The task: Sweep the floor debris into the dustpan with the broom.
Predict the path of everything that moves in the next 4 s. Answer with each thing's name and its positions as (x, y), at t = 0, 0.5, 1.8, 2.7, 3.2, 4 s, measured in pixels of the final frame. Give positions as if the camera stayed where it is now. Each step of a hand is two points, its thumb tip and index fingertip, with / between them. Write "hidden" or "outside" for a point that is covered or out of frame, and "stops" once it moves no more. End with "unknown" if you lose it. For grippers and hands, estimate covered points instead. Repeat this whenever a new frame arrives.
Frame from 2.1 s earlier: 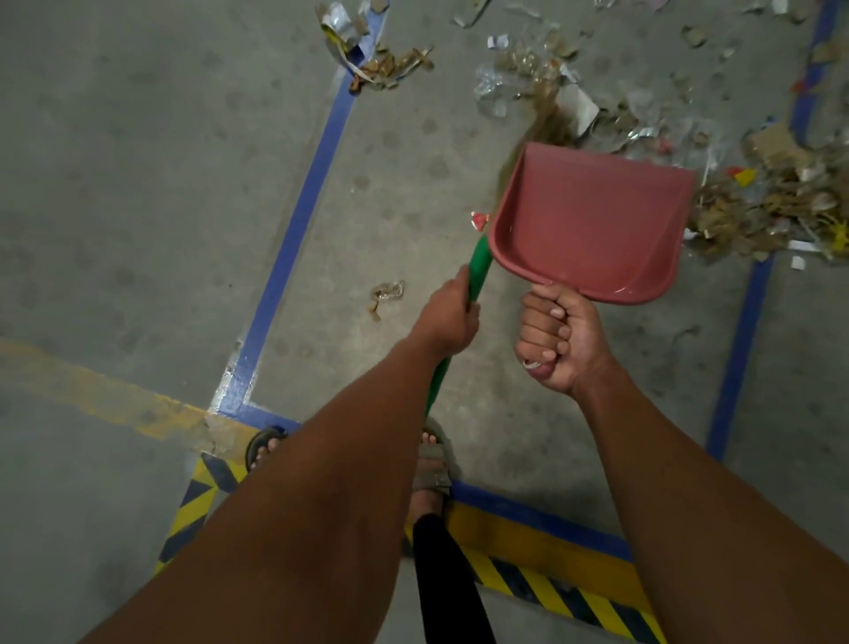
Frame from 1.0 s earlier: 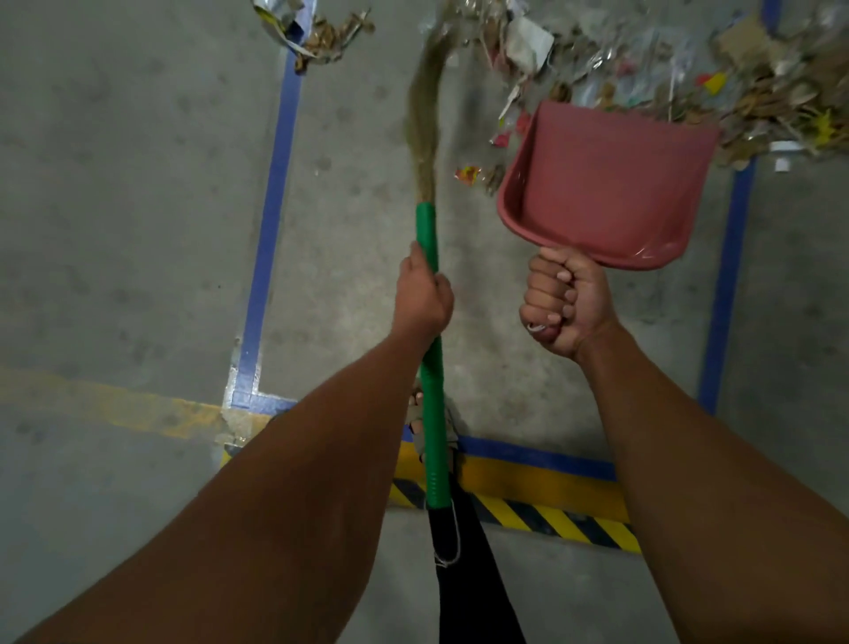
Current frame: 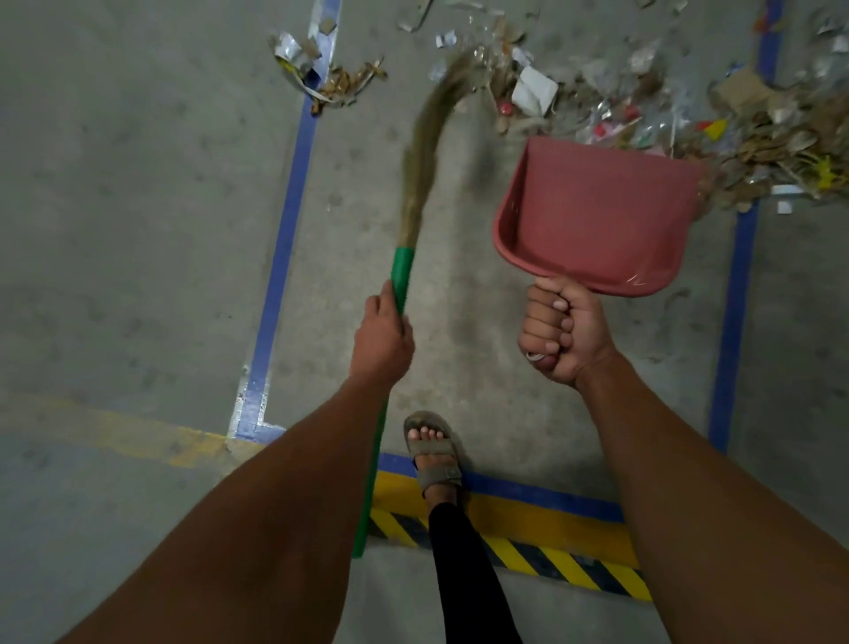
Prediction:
grass broom with green handle: (402, 266) (422, 260) (309, 151) (269, 119) (163, 141) (157, 79)
red plastic dustpan: (597, 220) (528, 200) (331, 61) (269, 40) (258, 43) outside
left hand: (403, 315)/(384, 280) (418, 291)/(415, 278) (294, 199)/(293, 168) (256, 156)/(264, 123) (181, 169)/(166, 161) (166, 118)/(154, 99)
right hand: (533, 286)/(560, 306) (484, 269)/(508, 284) (312, 136)/(322, 140) (257, 116)/(262, 116) (244, 118)/(252, 121) (221, 74)/(230, 73)

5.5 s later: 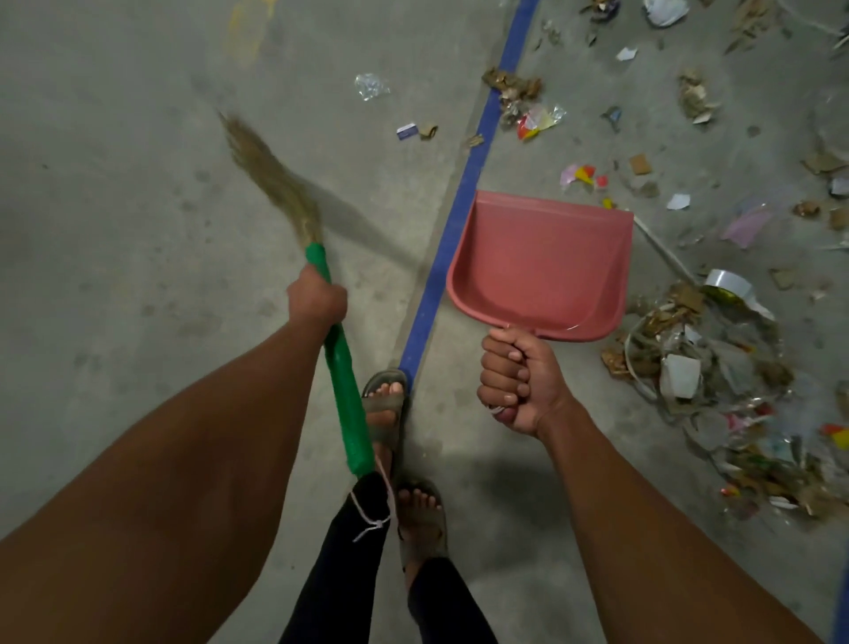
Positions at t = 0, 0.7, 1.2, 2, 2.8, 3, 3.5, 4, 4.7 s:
grass broom with green handle: (317, 260) (344, 177) (390, 232) (262, 233) (325, 173) (317, 191) (455, 220) (334, 146) (412, 84)
red plastic dustpan: (540, 268) (509, 174) (492, 189) (504, 187) (517, 162) (519, 168) (545, 154) (563, 120) (583, 69)
left hand: (333, 291)/(318, 282) (332, 233)/(322, 195) (357, 264)/(372, 241) (293, 255)/(283, 263) (335, 217)/(315, 193) (338, 221)/(321, 218) (429, 234)/(458, 205) (358, 185)/(338, 177) (404, 129)/(401, 109)
right hand: (488, 338)/(516, 358) (453, 245)/(478, 261) (442, 256)/(466, 270) (452, 254)/(476, 269) (462, 232)/(485, 247) (465, 236)/(487, 252) (486, 219)/(507, 235) (496, 186)/(519, 205) (518, 135)/(541, 152)

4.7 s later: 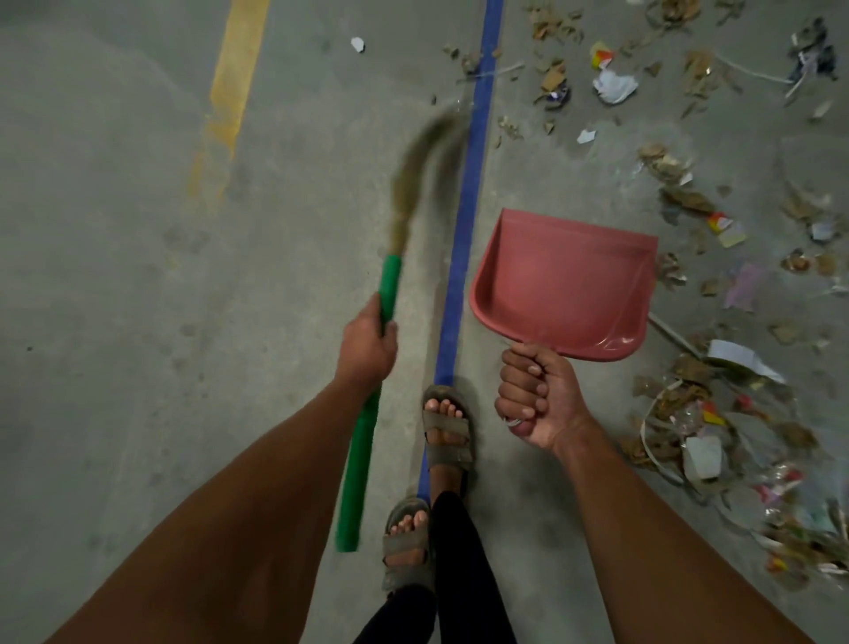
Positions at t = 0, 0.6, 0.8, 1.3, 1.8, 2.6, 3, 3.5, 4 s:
grass broom with green handle: (390, 275) (487, 247) (524, 265) (355, 198) (501, 219) (435, 124) (505, 112) (473, 168) (568, 154)
red plastic dustpan: (564, 287) (590, 209) (604, 192) (604, 162) (589, 137) (572, 65) (615, 46) (680, 108) (717, 154)
left hand: (390, 321)/(383, 297) (465, 278)/(476, 254) (495, 283)/(517, 254) (378, 224)/(359, 225) (477, 229)/(506, 209) (417, 160)/(424, 144) (469, 154)/(486, 119) (464, 211)/(460, 190) (526, 196)/(544, 161)
right hand: (509, 351)/(537, 371) (542, 271)/(569, 282) (555, 254)/(583, 266) (554, 226)/(581, 238) (541, 203)/(568, 213) (522, 130)/(545, 139) (556, 110)/(577, 118) (604, 159)/(626, 173) (639, 201)/(658, 223)

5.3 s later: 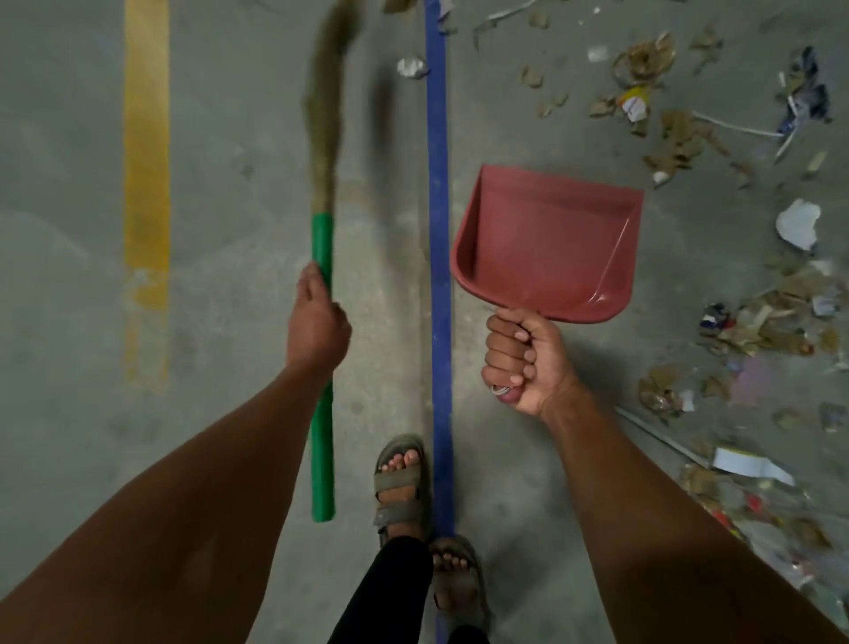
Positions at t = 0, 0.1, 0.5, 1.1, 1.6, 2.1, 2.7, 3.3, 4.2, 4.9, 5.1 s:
grass broom with green handle: (322, 236) (268, 250) (349, 230) (247, 178) (323, 136) (394, 107) (361, 100) (287, 21) (361, 3) (410, 35) (412, 23)
red plastic dustpan: (548, 247) (529, 232) (467, 208) (430, 121) (423, 35) outside outside outside outside outside outside
left hand: (332, 306)/(308, 262) (299, 307)/(267, 277) (338, 292)/(346, 240) (267, 247)/(236, 208) (328, 192)/(321, 164) (379, 152)/(382, 101) (358, 153)/(353, 124) (295, 94)/(273, 50) (331, 39)/outside (386, 47)/(420, 25) (381, 51)/(417, 3)
right hand: (494, 319)/(522, 339) (480, 307)/(508, 326) (430, 285)/(457, 300) (397, 212)/(426, 224) (393, 120)/(420, 128) (428, 77)/(454, 85) (425, 79)/(452, 87) (412, 30)/(438, 30) outside outside outside

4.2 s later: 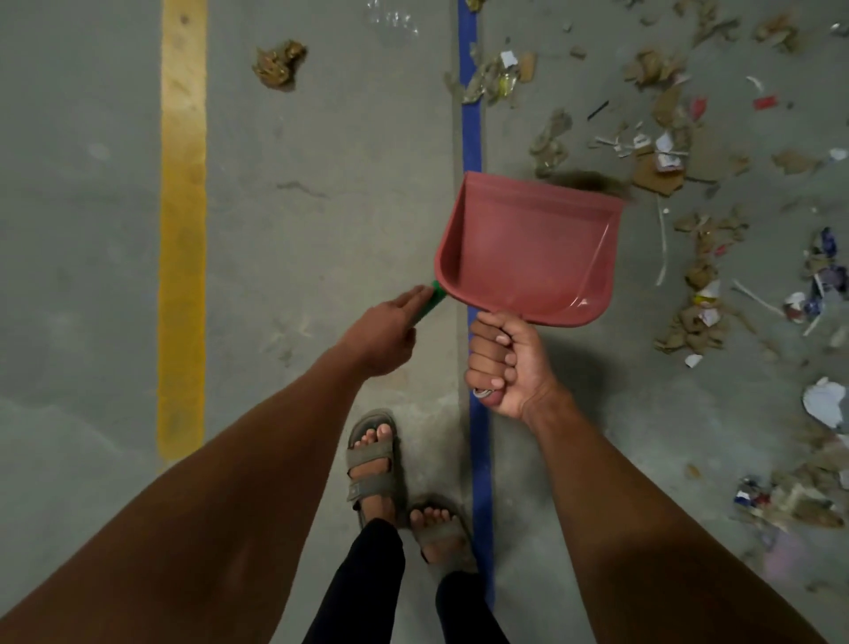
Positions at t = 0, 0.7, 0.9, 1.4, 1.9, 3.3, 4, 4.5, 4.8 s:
grass broom with green handle: (434, 296) (479, 315) (484, 313) (411, 265) (424, 281) (246, 177) (493, 182) (398, 134) (495, 204)
red plastic dustpan: (529, 251) (583, 283) (591, 280) (565, 267) (518, 230) (428, 117) (604, 108) (613, 117) (620, 122)
left hand: (404, 331)/(429, 282) (456, 332)/(487, 301) (452, 338)/(489, 295) (414, 312)/(405, 282) (397, 317)/(415, 268) (269, 233)/(246, 206) (455, 198)/(507, 168) (390, 191)/(383, 153) (443, 224)/(484, 197)
right hand: (475, 322)/(504, 341) (522, 345)/(550, 367) (530, 342)/(557, 366) (508, 334)/(535, 355) (467, 305)/(493, 323) (388, 205)/(417, 220) (546, 185)/(576, 197) (552, 187)/(578, 200) (560, 188)/(587, 201)

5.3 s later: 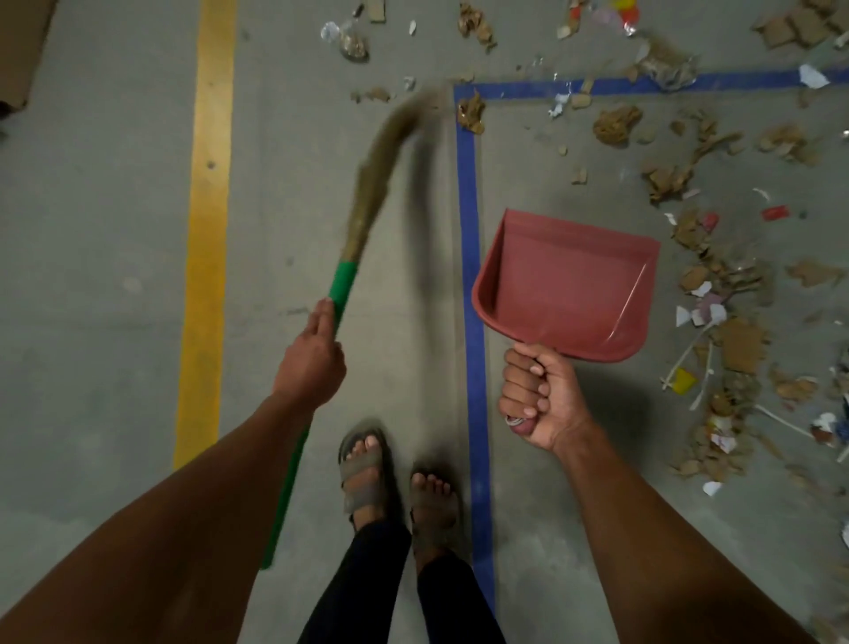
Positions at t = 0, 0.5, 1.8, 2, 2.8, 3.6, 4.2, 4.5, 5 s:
grass broom with green handle: (342, 281) (414, 273) (338, 168) (293, 132) (289, 107) outside outside outside outside
red plastic dustpan: (566, 287) (520, 248) (413, 120) (403, 79) outside outside outside outside outside
left hand: (333, 345)/(322, 299) (382, 316)/(403, 277) (296, 202)/(323, 166) (266, 184)/(267, 138) (256, 147)/(270, 116) outside outside outside outside
right hand: (510, 351)/(536, 371) (470, 310)/(497, 330) (380, 189)/(398, 197) (369, 155)/(388, 162) (338, 75)/(357, 73) outside outside outside outside

